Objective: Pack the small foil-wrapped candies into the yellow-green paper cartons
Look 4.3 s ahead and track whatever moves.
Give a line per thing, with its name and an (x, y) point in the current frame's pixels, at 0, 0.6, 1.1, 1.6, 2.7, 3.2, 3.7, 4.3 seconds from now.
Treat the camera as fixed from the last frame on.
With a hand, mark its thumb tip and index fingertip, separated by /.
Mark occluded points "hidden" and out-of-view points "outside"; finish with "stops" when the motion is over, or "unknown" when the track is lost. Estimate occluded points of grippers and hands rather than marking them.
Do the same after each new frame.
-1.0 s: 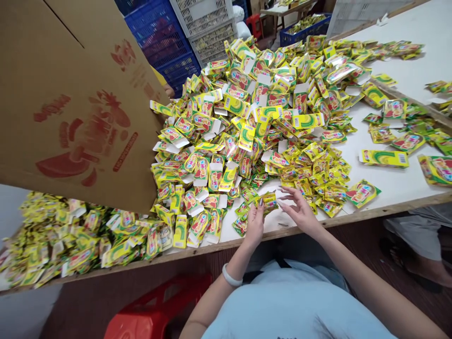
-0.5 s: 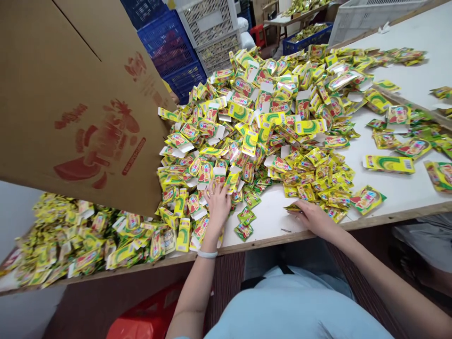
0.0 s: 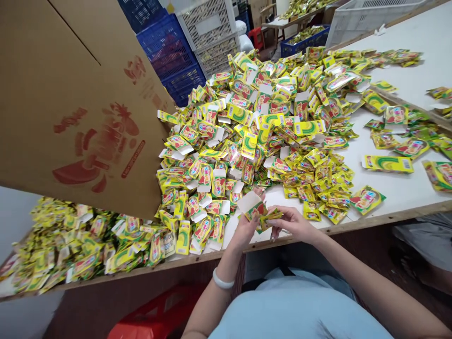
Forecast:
yellow-green paper carton: (233, 198) (268, 229) (272, 235) (402, 154) (412, 153) stops
yellow-green paper carton: hidden hidden hidden hidden hidden (222, 180) (240, 208) (275, 261)
bunch of foil-wrapped candies: hidden hidden hidden (314, 209) (283, 208) (298, 210) (297, 210) (284, 249)

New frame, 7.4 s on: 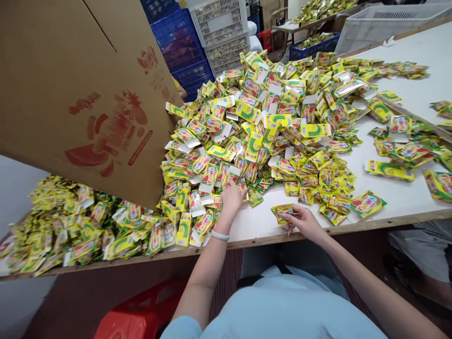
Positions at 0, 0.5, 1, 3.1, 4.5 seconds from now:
yellow-green paper carton: hidden (263, 209) (267, 225) (418, 178) hidden
bunch of foil-wrapped candies: (284, 215) (293, 196) (276, 203) hidden hidden
bunch of foil-wrapped candies: hidden hidden hidden (292, 187) (286, 214)
right hand: (280, 214)/(282, 215) (291, 201)/(293, 200) (279, 205)/(279, 204) (297, 193)/(290, 187) (299, 216)/(289, 219)

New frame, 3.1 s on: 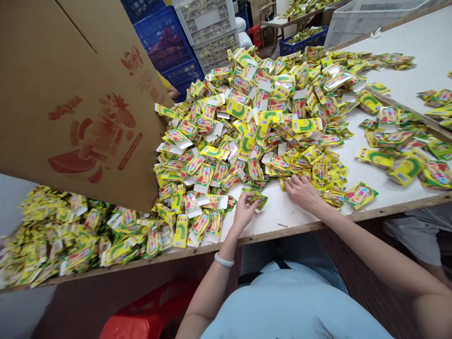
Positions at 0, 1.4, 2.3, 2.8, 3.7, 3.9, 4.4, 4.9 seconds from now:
yellow-green paper carton: (214, 224) (214, 224) (259, 212) (268, 221) (430, 165) stops
bunch of foil-wrapped candies: (287, 184) (282, 211) (276, 199) (278, 212) hidden hidden hidden hidden
bunch of foil-wrapped candies: hidden hidden hidden hidden (297, 197) (294, 195) (264, 211) (285, 202)
right hand: (292, 189)/(285, 184) (295, 212)/(285, 215) (275, 201)/(272, 202) (280, 208)/(284, 214) (309, 200)/(304, 192) (293, 201)/(289, 200) (266, 215)/(270, 212) (281, 205)/(281, 206)

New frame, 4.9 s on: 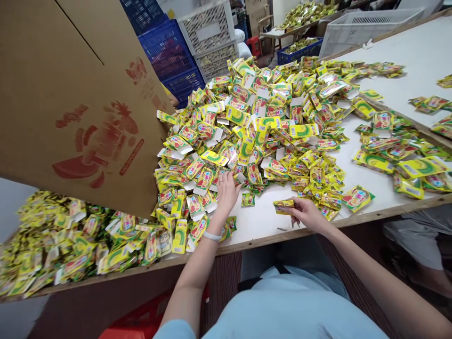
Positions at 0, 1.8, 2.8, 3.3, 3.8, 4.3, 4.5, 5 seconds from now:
yellow-green paper carton: (217, 234) (217, 234) (217, 234) (222, 231) (237, 235) (259, 241) (257, 245) (263, 245)
bunch of foil-wrapped candies: hidden (307, 196) (257, 215) (275, 213) (273, 214) (279, 211) (270, 217) (276, 224)
right hand: (279, 209)/(280, 210) (320, 190)/(329, 183) (260, 215)/(262, 204) (270, 214)/(274, 215) (268, 217)/(268, 218) (278, 217)/(277, 214) (270, 220)/(269, 219) (274, 229)/(274, 230)

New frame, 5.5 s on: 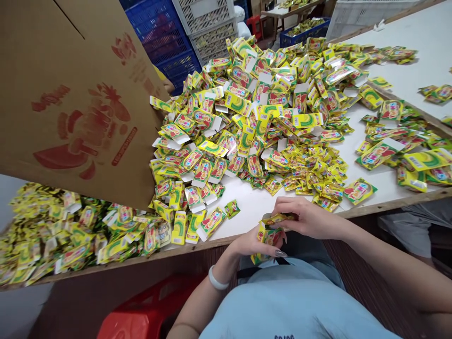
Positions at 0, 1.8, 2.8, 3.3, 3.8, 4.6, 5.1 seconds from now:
yellow-green paper carton: (212, 222) (212, 222) (212, 222) (217, 222) (239, 209) (262, 225) (277, 223)
bunch of foil-wrapped candies: hidden (288, 179) (256, 212) (266, 211) (261, 213) (267, 220) hidden
left hand: (284, 258)/(281, 244) (239, 210)/(233, 205) (260, 217)/(255, 210) (225, 222)/(221, 209) (238, 207)/(240, 190) (280, 237)/(274, 228) (295, 246)/(290, 223)
right hand: (275, 224)/(273, 226) (286, 184)/(288, 179) (256, 211)/(261, 204) (265, 213)/(263, 212) (265, 210)/(262, 210) (273, 220)/(264, 225) (282, 229)/(277, 238)

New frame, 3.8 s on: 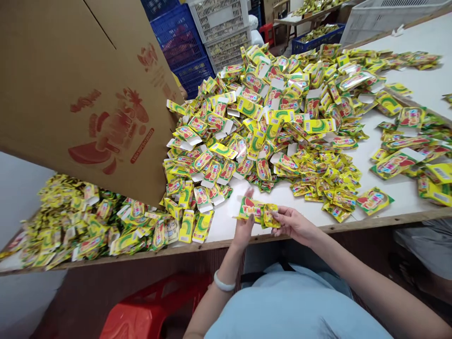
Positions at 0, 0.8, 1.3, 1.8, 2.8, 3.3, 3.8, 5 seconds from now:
yellow-green paper carton: (249, 210) (272, 227) (286, 227) hidden hidden hidden hidden hidden
yellow-green paper carton: hidden hidden hidden (263, 165) (263, 165) (264, 169) (264, 209) (272, 226)
bunch of foil-wrapped candies: (270, 216) (276, 223) hidden hidden hidden hidden hidden hidden
bunch of foil-wrapped candies: hidden hidden hidden (301, 187) (285, 196) (308, 198) (301, 188) (280, 224)
left hand: (247, 208)/(249, 192) (288, 242)/(282, 232) (304, 252)/(298, 228) (266, 186)/(267, 184) (278, 198)/(278, 198) (268, 169)/(256, 168) (272, 197)/(258, 184) (283, 241)/(265, 194)
right hand: (274, 213)/(270, 213) (282, 224)/(273, 228) (291, 234)/(285, 243) (310, 191)/(301, 184) (283, 204)/(282, 192) (305, 198)/(305, 197) (301, 183)/(302, 179) (280, 231)/(270, 231)

